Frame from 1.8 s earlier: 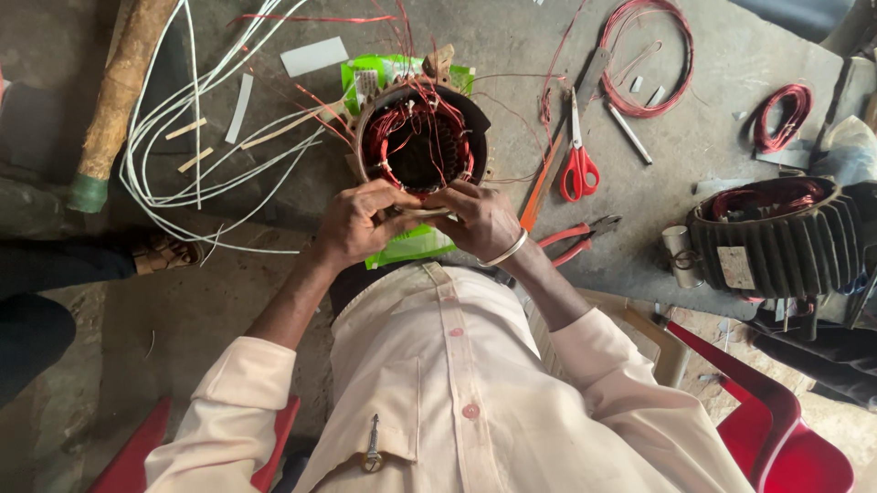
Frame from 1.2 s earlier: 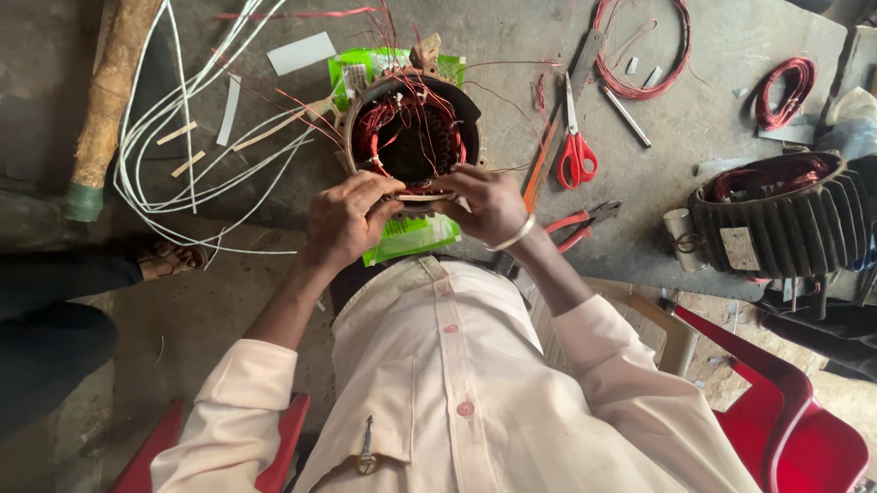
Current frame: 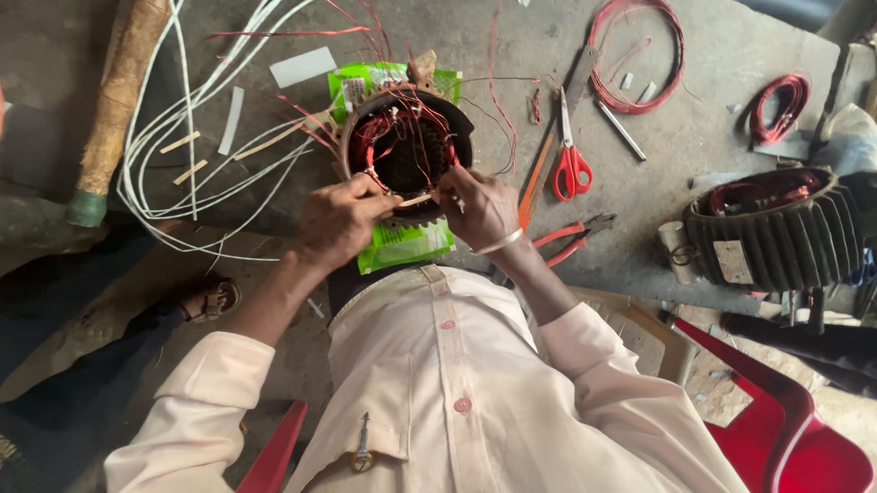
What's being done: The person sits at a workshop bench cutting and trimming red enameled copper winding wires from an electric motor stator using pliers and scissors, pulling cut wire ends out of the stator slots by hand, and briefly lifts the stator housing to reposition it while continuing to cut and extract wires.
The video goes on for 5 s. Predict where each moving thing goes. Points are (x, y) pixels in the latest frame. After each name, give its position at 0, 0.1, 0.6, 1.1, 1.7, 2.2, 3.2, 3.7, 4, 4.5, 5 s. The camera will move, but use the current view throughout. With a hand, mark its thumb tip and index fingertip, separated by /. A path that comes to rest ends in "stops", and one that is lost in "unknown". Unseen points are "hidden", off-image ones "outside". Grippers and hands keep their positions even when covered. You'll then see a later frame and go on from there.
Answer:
left hand: (381, 204)/(397, 200) (381, 204)/(396, 195) (381, 212)/(392, 205) (382, 207)/(393, 210) (375, 200)/(385, 203) (370, 197)/(382, 203) (315, 185)/(274, 166) (326, 187)/(330, 192) (229, 178)/(236, 182) (367, 231)/(364, 217) (369, 216)/(375, 199)
right hand: (440, 193)/(444, 186) (448, 203)/(448, 184) (459, 199)/(438, 184) (461, 195)/(445, 191) (442, 210)/(435, 192) (453, 186)/(437, 188) (468, 209)/(478, 188) (513, 153)/(500, 164) (554, 172)/(545, 188) (642, 223)/(629, 211) (413, 219)/(402, 203)

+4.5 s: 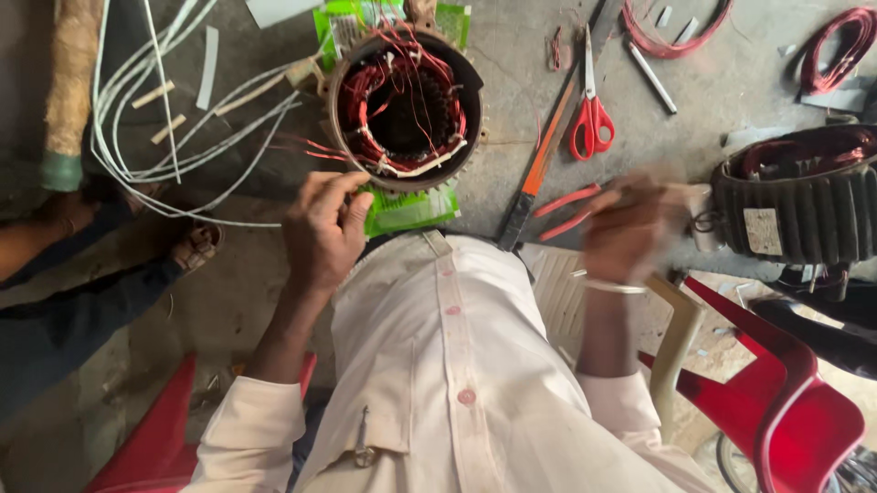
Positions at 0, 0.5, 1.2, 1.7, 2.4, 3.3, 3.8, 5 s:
left hand: (364, 196)/(360, 181) (366, 179)/(371, 160) (367, 188)/(365, 174) (402, 182)/(409, 167) (403, 174)/(412, 167) (398, 177)/(416, 170) (416, 179)/(426, 178) (405, 191)/(400, 175)
right hand: (668, 189)/(654, 175) (414, 182)/(402, 165) (430, 191)/(410, 181) (479, 181)/(481, 164) (457, 160)/(468, 143) (462, 145)/(467, 141) (455, 124)/(460, 109) (438, 182)/(452, 65)

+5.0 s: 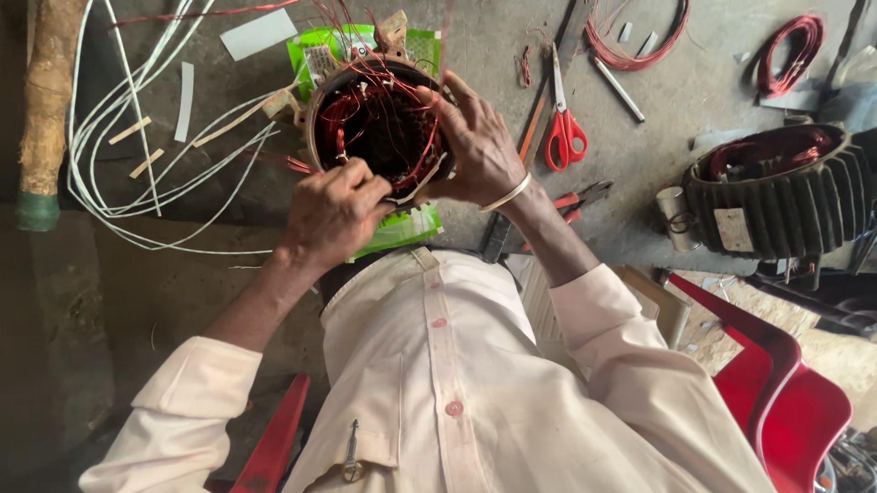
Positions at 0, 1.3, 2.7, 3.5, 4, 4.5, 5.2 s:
motor stator with red copper windings and beige housing: (380, 129) (385, 130) (356, 139) (368, 152) (373, 162) (417, 105) (417, 99)
green plastic pouch: (378, 141) (378, 141) (378, 141) (378, 141) (378, 141) (378, 141) (341, 192)
left hand: (388, 210)/(382, 196) (321, 154)/(286, 129) (321, 104)/(315, 89) (279, 113)/(312, 121) (297, 124)/(320, 135) (367, 109)/(357, 122) (302, 125)/(287, 120)
right hand: (420, 200)/(426, 88) (447, 47)/(400, 31) (509, 205)/(511, 176) (285, 227)/(294, 172) (310, 209)/(343, 156) (419, 161)/(440, 106) (432, 158)/(448, 91)

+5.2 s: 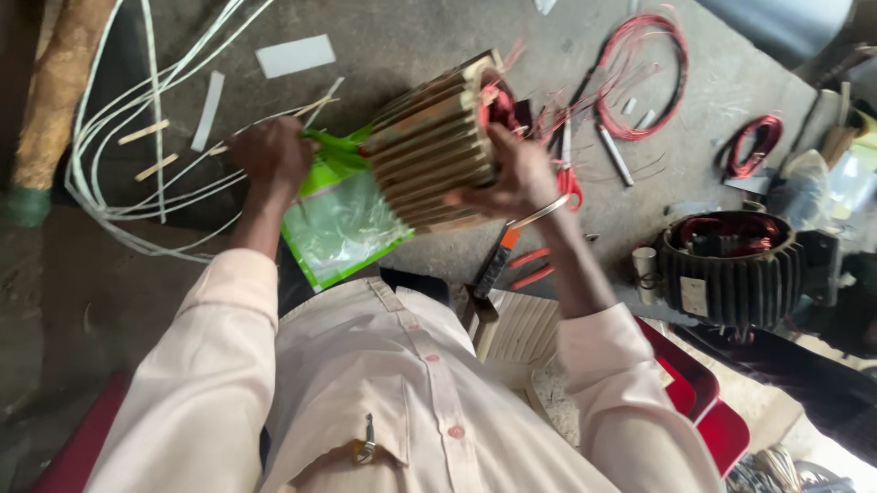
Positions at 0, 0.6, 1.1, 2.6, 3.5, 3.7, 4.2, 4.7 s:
motor stator with red copper windings and beige housing: (441, 142) (435, 162) (414, 183) stops
green plastic pouch: (343, 208) (345, 229) (362, 212) (383, 218) stops
left hand: (310, 134)/(296, 128) (355, 209)/(356, 187) (323, 215)/(323, 197) (411, 157)/(427, 124) (426, 54)/(422, 58) (431, 25)/(429, 23) (410, 10)/(410, 11) (410, 230)/(413, 193)
right hand: (449, 201)/(470, 138) (395, 244)/(424, 178) (379, 284)/(395, 238) (451, 213)/(464, 172) (521, 154)/(488, 145) (497, 163)/(483, 147) (560, 258)/(518, 269) (594, 342)/(539, 312)

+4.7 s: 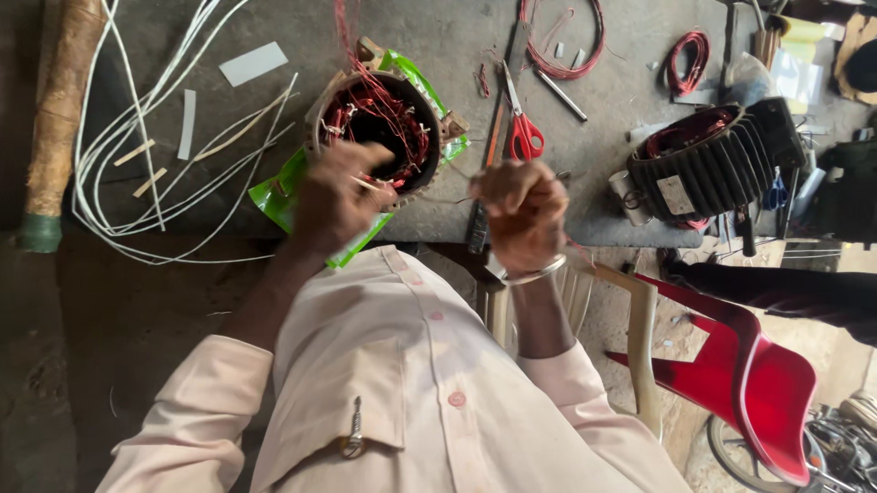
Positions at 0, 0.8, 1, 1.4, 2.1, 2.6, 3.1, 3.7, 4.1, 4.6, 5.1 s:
black insulation strip: hidden hidden hidden hidden hidden hidden hidden (474, 148) (491, 182) stops
left hand: (388, 191)/(380, 151) (412, 137)/(425, 127) (456, 209)/(471, 181) (409, 132)/(412, 123) (438, 156)/(434, 142) (407, 145)/(409, 140) (399, 155)/(398, 154) (406, 150)/(396, 151) (410, 174)/(397, 174) (398, 177)/(386, 168) (424, 140)/(413, 133)
right hand: (568, 208)/(516, 210) (428, 177)/(436, 154) (412, 149)/(420, 125) (413, 141)/(417, 122) (413, 149)/(408, 126) (442, 184)/(423, 171) (429, 179)/(416, 174) (474, 194)/(467, 170) (373, 191)/(395, 131) (372, 187)/(392, 142) (385, 158)/(386, 144)

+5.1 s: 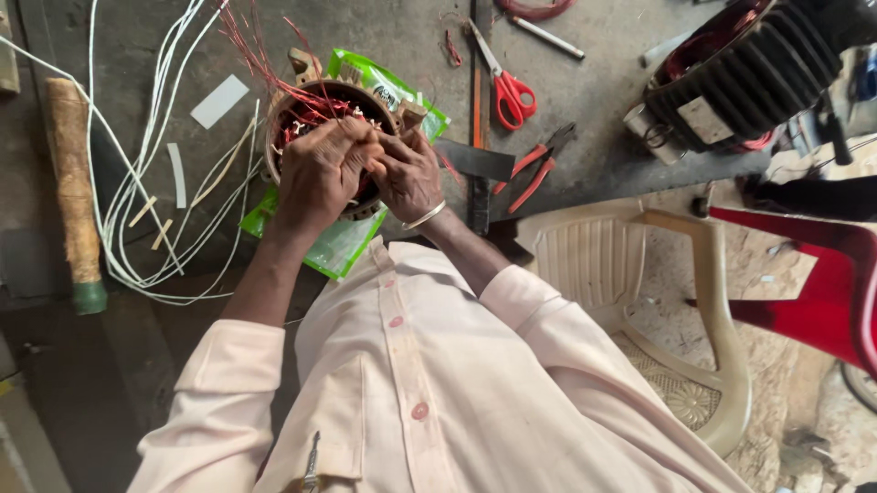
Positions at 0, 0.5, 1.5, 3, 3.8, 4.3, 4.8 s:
motor stator with red copper windings and beige housing: (334, 145) (329, 149) (327, 146) (359, 144) (346, 142) stops
red-handled cutting pliers: (540, 159) (539, 157) (605, 182) (455, 189) (447, 197) (451, 194) (443, 179)
left hand: (378, 139)/(364, 135) (334, 144)/(328, 146) (376, 159)/(376, 153) (415, 168)/(423, 144) (451, 145)/(442, 140) (447, 106)/(450, 110) (403, 90)/(411, 98)
right hand: (360, 161)/(359, 147) (509, 174)/(546, 154) (587, 222)/(582, 184) (460, 219)/(467, 196) (438, 214)/(453, 206) (454, 208)/(463, 205) (451, 196)/(461, 195)

